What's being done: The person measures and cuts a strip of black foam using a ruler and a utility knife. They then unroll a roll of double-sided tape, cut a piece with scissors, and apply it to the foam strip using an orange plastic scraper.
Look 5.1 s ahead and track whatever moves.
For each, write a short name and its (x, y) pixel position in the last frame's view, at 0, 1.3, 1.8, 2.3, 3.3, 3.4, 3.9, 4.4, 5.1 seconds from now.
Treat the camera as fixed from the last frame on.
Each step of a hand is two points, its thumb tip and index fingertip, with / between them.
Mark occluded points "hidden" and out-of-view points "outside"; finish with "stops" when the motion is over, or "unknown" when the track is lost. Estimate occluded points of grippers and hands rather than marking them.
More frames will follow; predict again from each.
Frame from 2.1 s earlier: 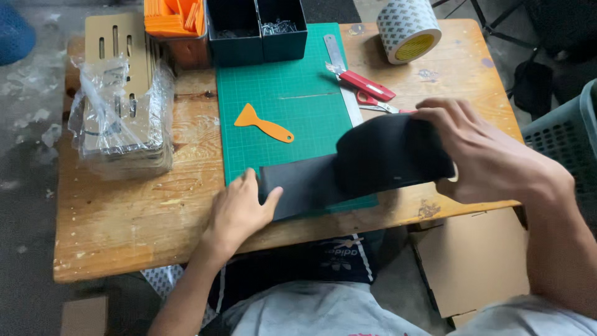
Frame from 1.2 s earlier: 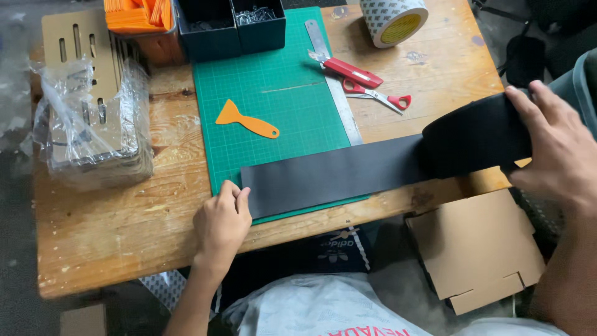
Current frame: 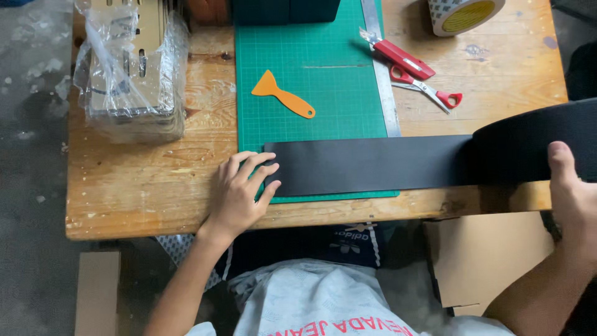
black foam roll: (524, 146) (527, 146) (513, 145) (512, 145) (510, 123) (509, 123) (518, 120) stops
left hand: (278, 182)/(276, 170) (265, 182)/(268, 170) (258, 183)/(261, 170) (257, 184)/(260, 170) (260, 164)/(262, 151) (261, 163)/(262, 149) (261, 165)/(267, 145) stops

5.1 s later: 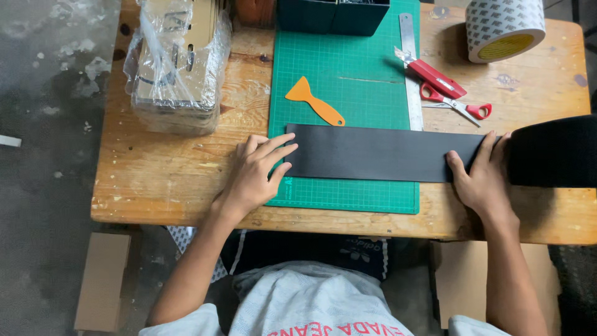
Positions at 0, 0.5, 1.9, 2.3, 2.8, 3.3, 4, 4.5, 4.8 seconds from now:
black foam roll: (552, 154) (547, 154) (581, 157) (579, 154) (578, 155) (588, 154) stops
red-handled scissors: (453, 104) (453, 104) (453, 104) (453, 104) (453, 104) (455, 105) (467, 91) (478, 83) (445, 106)
red utility knife: (434, 77) (434, 77) (434, 77) (434, 77) (434, 77) (434, 77) (435, 67) (443, 65) (443, 65)
right hand: (453, 154)/(495, 134) (443, 154)/(490, 133) (444, 155)/(493, 136) (444, 156)/(488, 138) (403, 158)/(439, 132) (453, 128)/(478, 104) (476, 121)/(474, 108) (473, 107)/(489, 83) (443, 129)/(459, 115)

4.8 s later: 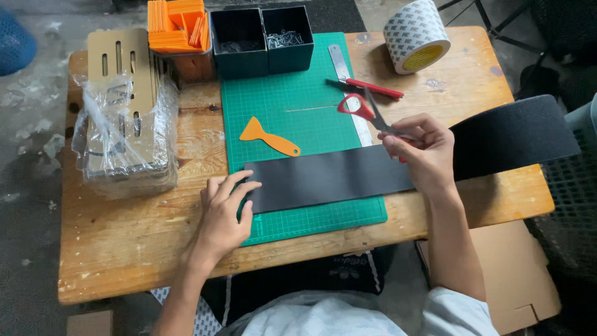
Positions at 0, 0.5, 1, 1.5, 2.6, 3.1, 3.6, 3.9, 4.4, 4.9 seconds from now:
black foam roll: (506, 137) (500, 139) (500, 139) (500, 139) (474, 146) (472, 147) (472, 150) (471, 151) (467, 152) (466, 153)
red-handled scissors: (379, 121) (335, 147) (363, 105) (382, 85) stops
left hand: (248, 202)/(260, 186) (314, 179)/(314, 191) (321, 185)/(310, 185) (271, 196)/(275, 184) (251, 204)/(247, 178) (251, 204)/(249, 181) stops
right hand: (382, 141)/(393, 126) (346, 155)/(354, 139) (351, 123)/(353, 126) (386, 95)/(405, 76) (394, 161)/(427, 138) stops

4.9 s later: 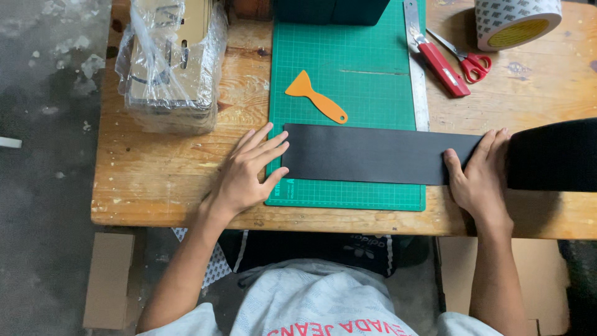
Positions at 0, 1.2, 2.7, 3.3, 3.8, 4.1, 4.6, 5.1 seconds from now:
black foam roll: (553, 157) (558, 157) (578, 155) (582, 156) (589, 156) (588, 156) (596, 155) (595, 157)
steel ruler: (419, 77) (419, 77) (419, 77) (419, 77) (419, 77) (419, 77) (419, 77) (419, 63)
right hand: (451, 152)/(494, 132) (458, 154)/(501, 133) (458, 154)/(501, 134) (456, 154)/(500, 134) (457, 153)/(501, 134) (456, 153)/(500, 134) (434, 141)/(441, 133) (423, 100)/(435, 103)

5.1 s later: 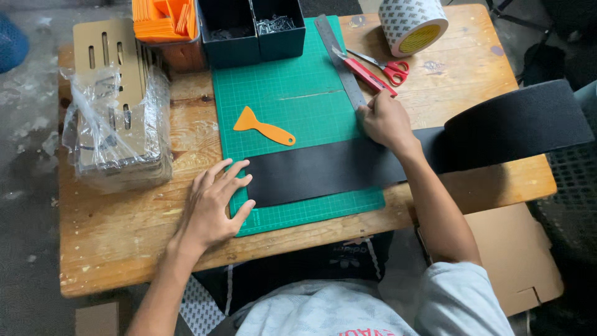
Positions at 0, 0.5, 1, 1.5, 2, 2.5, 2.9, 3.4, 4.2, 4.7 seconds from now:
steel ruler: (347, 79) (348, 83) (347, 173) (272, 203) (318, 190) (360, 167) (362, 162) (363, 163) stops
left hand: (251, 203)/(252, 181) (252, 203)/(252, 180) (251, 202)/(250, 181) (252, 202)/(247, 184) (252, 201)/(252, 179) (253, 202)/(253, 181) (254, 201)/(253, 179) (271, 195)/(279, 173) (356, 166)/(363, 150) (356, 166)/(364, 152)
right hand: (361, 109)/(372, 109) (369, 100)/(366, 97) (353, 230)/(364, 206) (292, 266)/(291, 224) (330, 254)/(336, 214) (366, 228)/(371, 190) stops

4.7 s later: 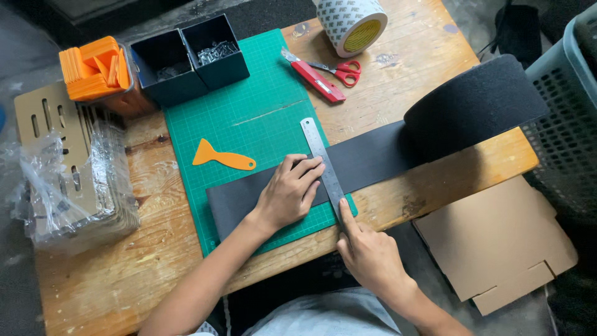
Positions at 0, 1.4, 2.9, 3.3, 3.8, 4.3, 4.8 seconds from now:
right hand: (342, 239)/(343, 201) (348, 243)/(356, 223) stops

